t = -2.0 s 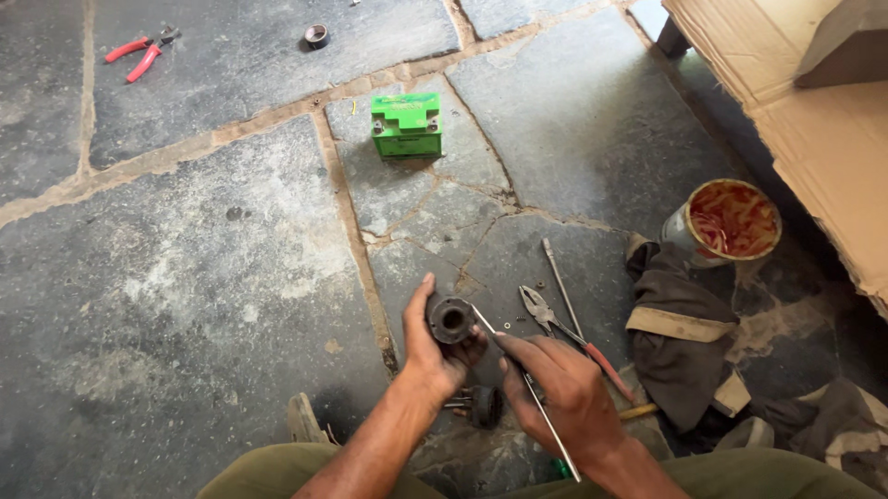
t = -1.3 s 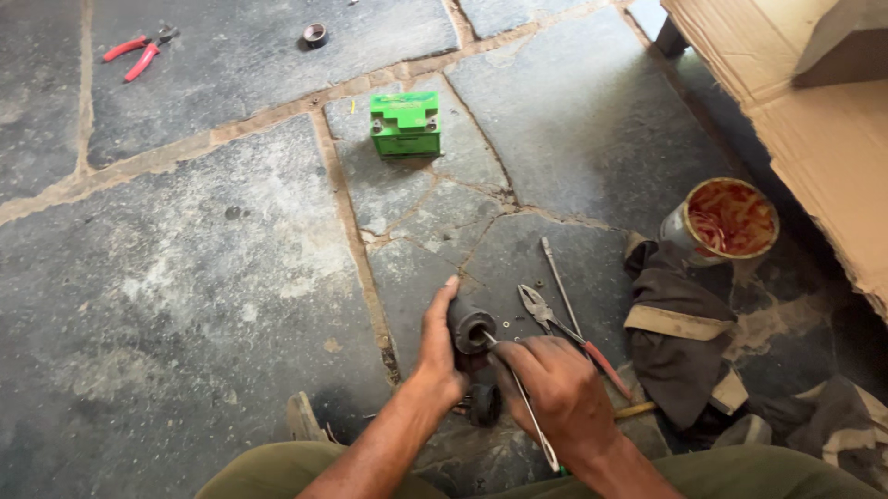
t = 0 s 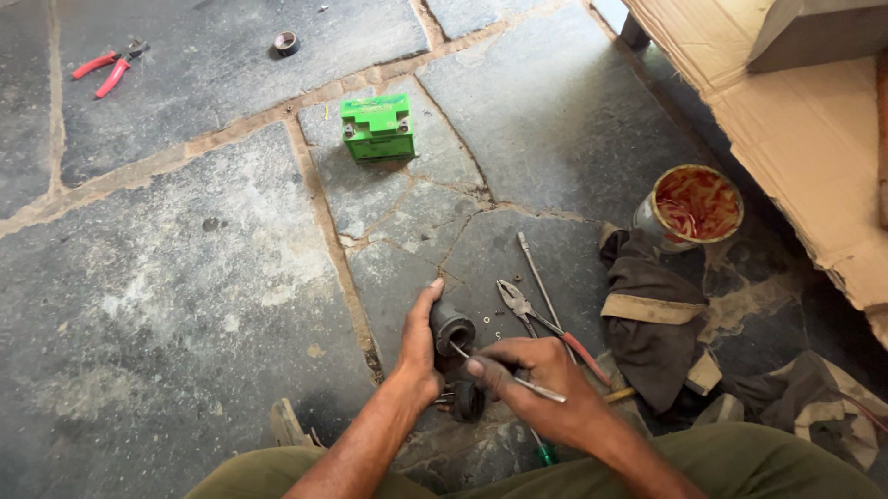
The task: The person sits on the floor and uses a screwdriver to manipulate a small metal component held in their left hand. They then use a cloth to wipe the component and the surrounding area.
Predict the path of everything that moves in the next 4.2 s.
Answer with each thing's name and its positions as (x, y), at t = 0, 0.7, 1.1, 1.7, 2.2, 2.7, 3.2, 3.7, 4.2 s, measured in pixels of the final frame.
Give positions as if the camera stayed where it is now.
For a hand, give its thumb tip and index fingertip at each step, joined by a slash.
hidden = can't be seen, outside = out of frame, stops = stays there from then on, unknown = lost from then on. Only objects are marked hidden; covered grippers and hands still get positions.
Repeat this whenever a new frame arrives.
thin metal rod with looped end: (508, 376) (513, 397) (513, 390) (532, 376) (530, 387) (538, 378) (460, 458) stops
dark cloth with tan band: (655, 322) (655, 322) (655, 322) (655, 322) (655, 322) (655, 322) (655, 322) (651, 294) (643, 324)
left hand: (438, 282)/(454, 309) (442, 282)/(452, 309) (432, 279)/(440, 304) (440, 280)/(436, 299) (441, 282)/(437, 298) (436, 281)/(434, 298) (431, 279)/(435, 298) (445, 280)/(447, 298) (448, 283)/(452, 299)
right hand: (472, 367)/(478, 367) (483, 376)/(482, 352) (487, 373)/(475, 331) (487, 355)/(481, 332) (487, 359)/(481, 339) (491, 348)/(487, 327) (525, 404)/(507, 398) (626, 302)/(619, 282) (663, 333)/(680, 309)

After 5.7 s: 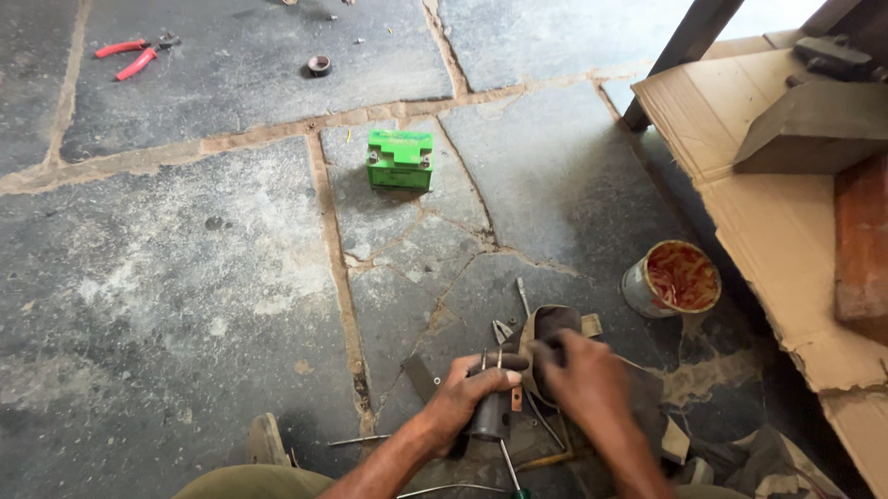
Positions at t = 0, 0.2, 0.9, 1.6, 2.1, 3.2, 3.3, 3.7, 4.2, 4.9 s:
black cylindrical metal housing with studs: (490, 406) (487, 405) (480, 365) (471, 362) (475, 357) (475, 355) (474, 351) (496, 351) (483, 348) (473, 348)
dark cloth with tan band: (597, 381) (610, 381) (607, 393) (588, 391) (597, 402) (628, 402) (631, 400) (641, 401) (635, 395) (629, 403)
left hand: (510, 379)/(523, 371) (507, 372)/(519, 370) (459, 330)/(491, 355) (457, 326)/(475, 360) (473, 333)/(470, 336) (476, 333)/(460, 328) (472, 330)/(461, 328) (503, 342)/(484, 316) (508, 341)/(481, 319) (487, 333)/(475, 321)
right hand: (534, 346)/(555, 347) (525, 344)/(536, 340) (521, 378)/(518, 375) (495, 400)/(507, 360) (508, 386)/(516, 361) (506, 370)/(508, 361) (504, 370)/(507, 362) (531, 364)/(534, 352) (517, 368)/(520, 362) (505, 377)/(512, 371)

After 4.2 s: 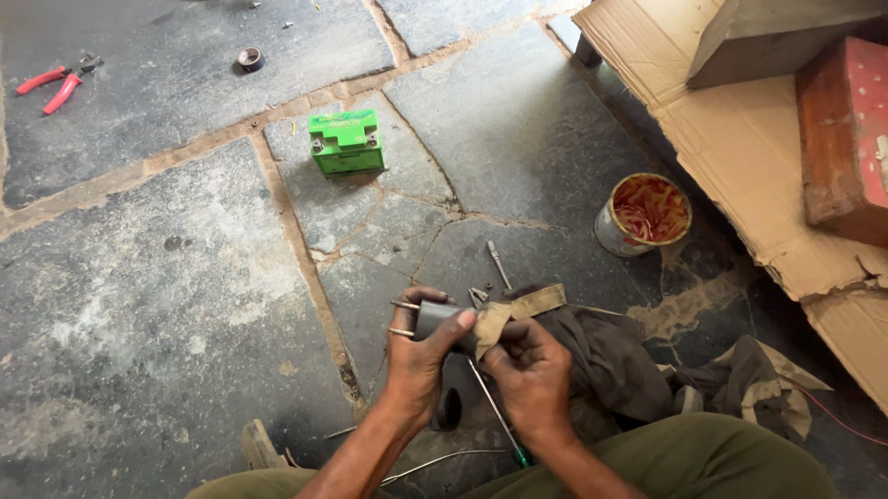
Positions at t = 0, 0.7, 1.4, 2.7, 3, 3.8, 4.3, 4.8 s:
black cylindrical metal housing with studs: (445, 326) (443, 326) (459, 334) (472, 337) (466, 315) (474, 329) (455, 318) (442, 323)
dark cloth with tan band: (590, 353) (589, 355) (587, 333) (597, 336) (607, 354) (611, 358) (631, 348) (610, 346)
left hand: (468, 315)/(441, 297) (454, 309)/(443, 298) (483, 335)/(459, 309) (501, 353)/(477, 308) (489, 328)/(466, 297) (500, 362)/(479, 310) (449, 303)/(461, 302) (435, 299)/(457, 310)
right hand: (487, 340)/(489, 333) (480, 349)/(486, 342) (510, 336)/(503, 324) (519, 321)/(508, 311) (514, 325)/(514, 309) (536, 309)/(522, 302) (548, 290)/(539, 273) (478, 341)/(481, 309)

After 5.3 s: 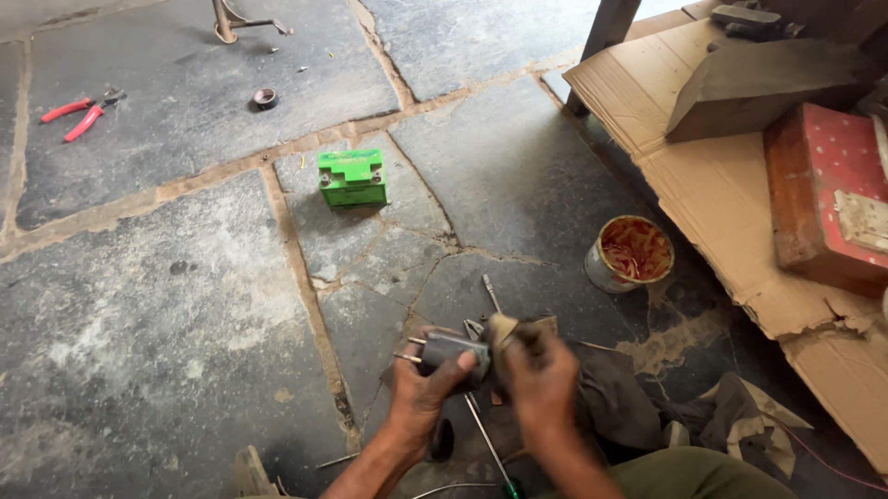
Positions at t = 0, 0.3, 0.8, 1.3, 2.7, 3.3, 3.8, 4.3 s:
black cylindrical metal housing with studs: (454, 358) (439, 357) (423, 355) (422, 350) (423, 354) (432, 357) (430, 352) (428, 367)
dark cloth with tan band: (594, 388) (607, 387) (561, 378) (565, 381) (567, 393) (580, 384) stops
green-handled screwdriver: (490, 446) (490, 446) (490, 446) (458, 403) hidden (462, 417) (464, 413) hidden
left hand: (463, 357)/(454, 345) (417, 326)/(441, 341) (428, 331)/(430, 349) (442, 330)/(428, 355) (436, 340)/(444, 329) (437, 363)/(452, 322) (427, 336)/(449, 332) (432, 338)/(439, 335)
right hand: (509, 337)/(505, 324) (539, 328)/(523, 312) (457, 451)/(450, 440) (453, 454)/(460, 437) (443, 446)/(454, 433) (498, 409)/(492, 431) (473, 422)/(471, 427) (459, 432)/(457, 422)

